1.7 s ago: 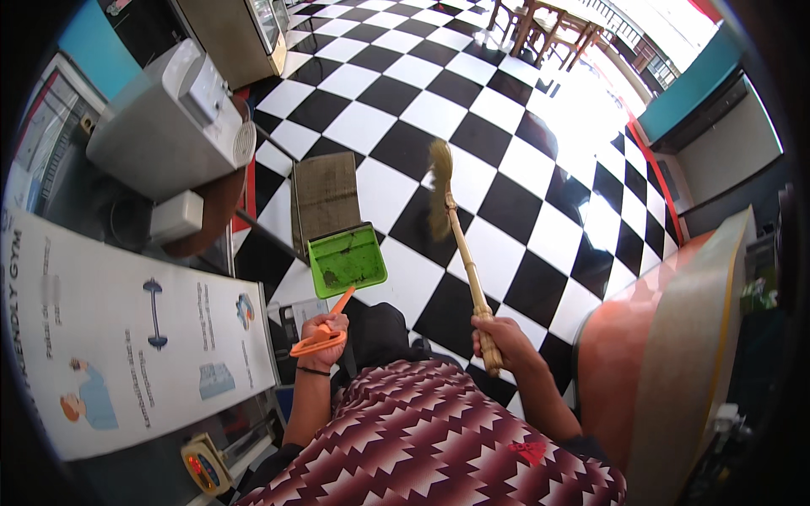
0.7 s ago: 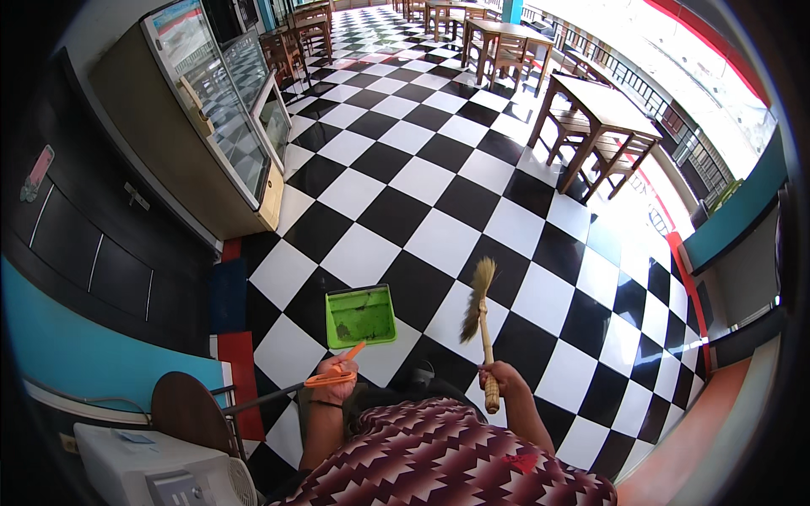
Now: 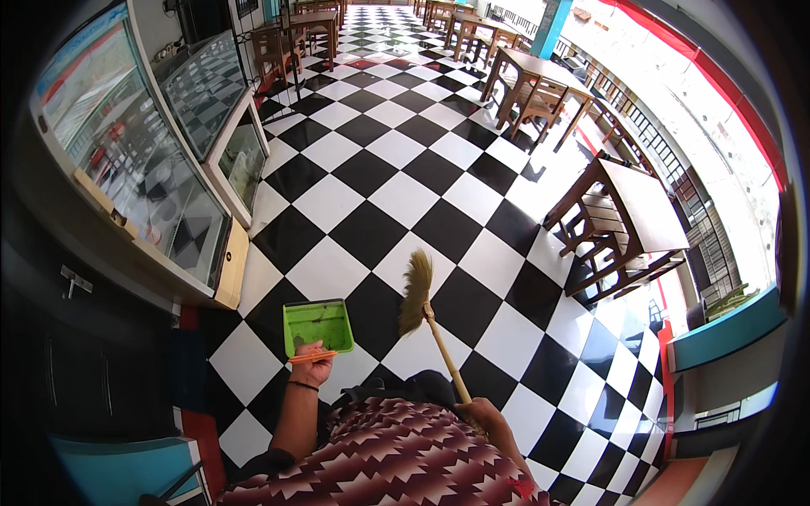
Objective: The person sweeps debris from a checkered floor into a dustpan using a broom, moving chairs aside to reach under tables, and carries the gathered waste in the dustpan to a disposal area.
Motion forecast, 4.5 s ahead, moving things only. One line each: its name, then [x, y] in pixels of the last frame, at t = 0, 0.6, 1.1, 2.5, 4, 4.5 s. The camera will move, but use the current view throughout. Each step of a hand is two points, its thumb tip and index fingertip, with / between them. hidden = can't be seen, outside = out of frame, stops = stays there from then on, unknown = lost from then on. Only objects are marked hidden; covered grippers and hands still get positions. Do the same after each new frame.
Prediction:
straw broom with bamboo handle: [432, 324] [393, 138] [378, 126] [345, 57] [345, 48] [380, 45]
green dustpan with orange handle: [316, 333] [344, 184] [334, 149] [341, 62] [341, 47] [344, 46]
left hand: [315, 339]/[313, 345] [332, 201]/[332, 207] [325, 149]/[328, 147] [346, 62]/[347, 64] [348, 45]/[349, 47] [345, 40]/[346, 41]
right hand: [456, 407]/[466, 415] [447, 189]/[454, 186] [432, 141]/[441, 148] [374, 52]/[377, 56] [370, 40]/[375, 42] [399, 39]/[400, 40]

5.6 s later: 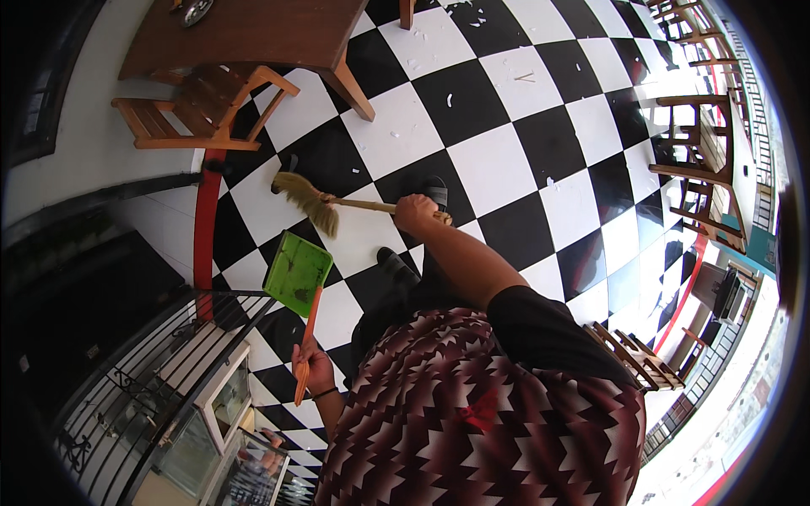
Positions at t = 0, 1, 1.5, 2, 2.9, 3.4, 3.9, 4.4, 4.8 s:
straw broom with bamboo handle: [342, 202] [460, 59] [379, 14] [533, 51] [387, 4] [467, 32] [531, 14] outside outside
green dustpan with orange handle: [300, 282] [328, 201] [347, 160] [399, 123] [418, 129] [436, 133] [427, 102] [438, 72] [456, 22]
left hand: [293, 345]/[304, 333] [293, 250]/[306, 244] [316, 249]/[340, 242] [357, 186]/[380, 181] [440, 202]/[455, 187] [438, 195]/[452, 182] [432, 175]/[447, 164] [446, 127]/[461, 122] [450, 52]/[464, 53]
right hand: [403, 216]/[406, 211] [556, 106]/[567, 113] [409, 40]/[411, 46] [584, 92]/[587, 101] [424, 13]/[437, 23] [537, 52]/[547, 62] [606, 45]/[620, 56] [535, 13]/[546, 25] [614, 11]/[628, 23]

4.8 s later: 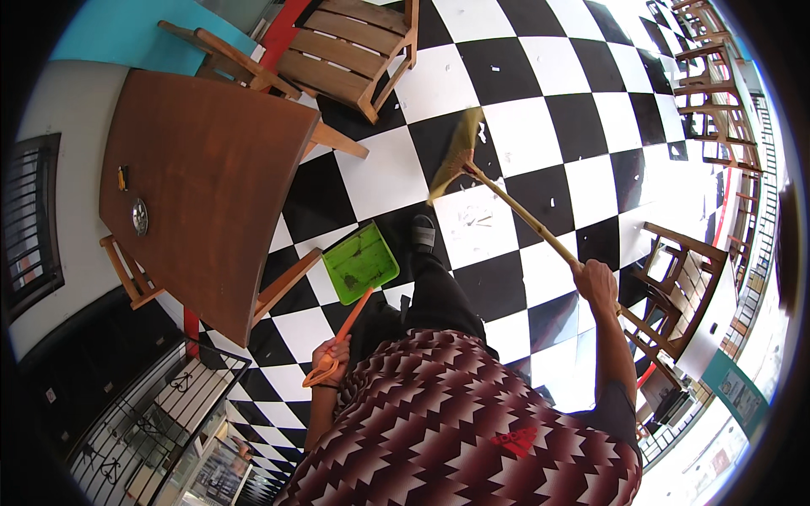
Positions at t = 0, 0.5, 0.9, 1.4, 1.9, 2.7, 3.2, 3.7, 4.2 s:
straw broom with bamboo handle: [491, 185] [442, 121] [498, 147] [464, 1] [519, 69] outside outside outside outside
green dustpan with orange handle: [361, 271] [385, 200] [396, 157] [440, 86] [465, 48] outside outside outside outside
left hand: [334, 337]/[348, 334] [344, 289]/[356, 286] [362, 225]/[361, 228] [376, 148]/[398, 148] [430, 85]/[438, 88] outside outside outside outside
right hand: [574, 260]/[587, 274] [489, 182]/[499, 193] [563, 249]/[572, 270] [486, 58]/[490, 76] [558, 132]/[563, 150] [580, 47]/[586, 61] outside outside outside

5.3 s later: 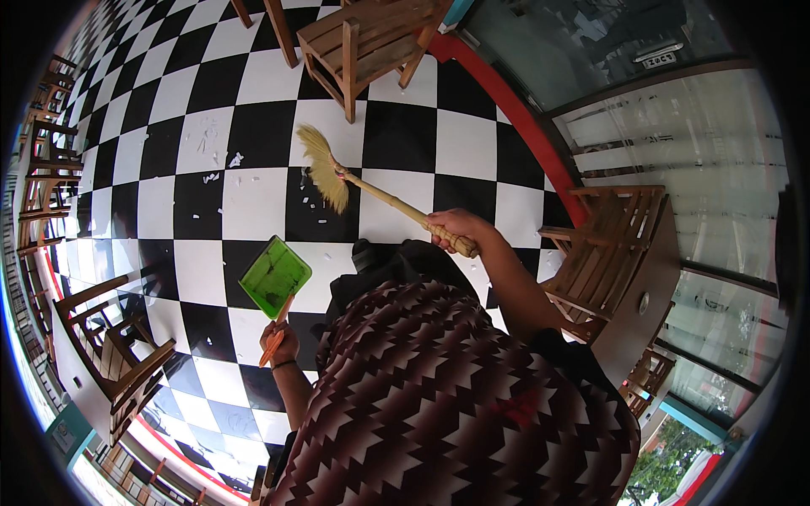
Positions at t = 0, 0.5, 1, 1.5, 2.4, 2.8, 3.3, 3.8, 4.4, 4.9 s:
straw broom with bamboo handle: [359, 183] [507, 97] [456, 86] [397, 118] [378, 91] [386, 101] [410, 166] [469, 137] [337, 197] [254, 189]
green dustpan with orange handle: [276, 283] [318, 264] [326, 191] [299, 200] [275, 268] [319, 265] [329, 259] [321, 271] [233, 289] [193, 277]
left hand: [272, 317]/[277, 316] [279, 301]/[285, 302] [295, 265]/[315, 254] [275, 252]/[288, 247] [305, 321]/[311, 313] [325, 337]/[334, 328] [342, 328]/[350, 316] [321, 329]/[330, 316] [231, 334]/[238, 330] [194, 326]/[202, 318]
right hand: [432, 220]/[432, 229] [534, 142]/[535, 148] [469, 128]/[470, 135] [468, 157]/[468, 160] [419, 144]/[425, 134] [413, 131]/[416, 128] [472, 199]/[472, 203] [527, 187]/[525, 188] [379, 233]/[380, 239] [334, 224]/[334, 232]

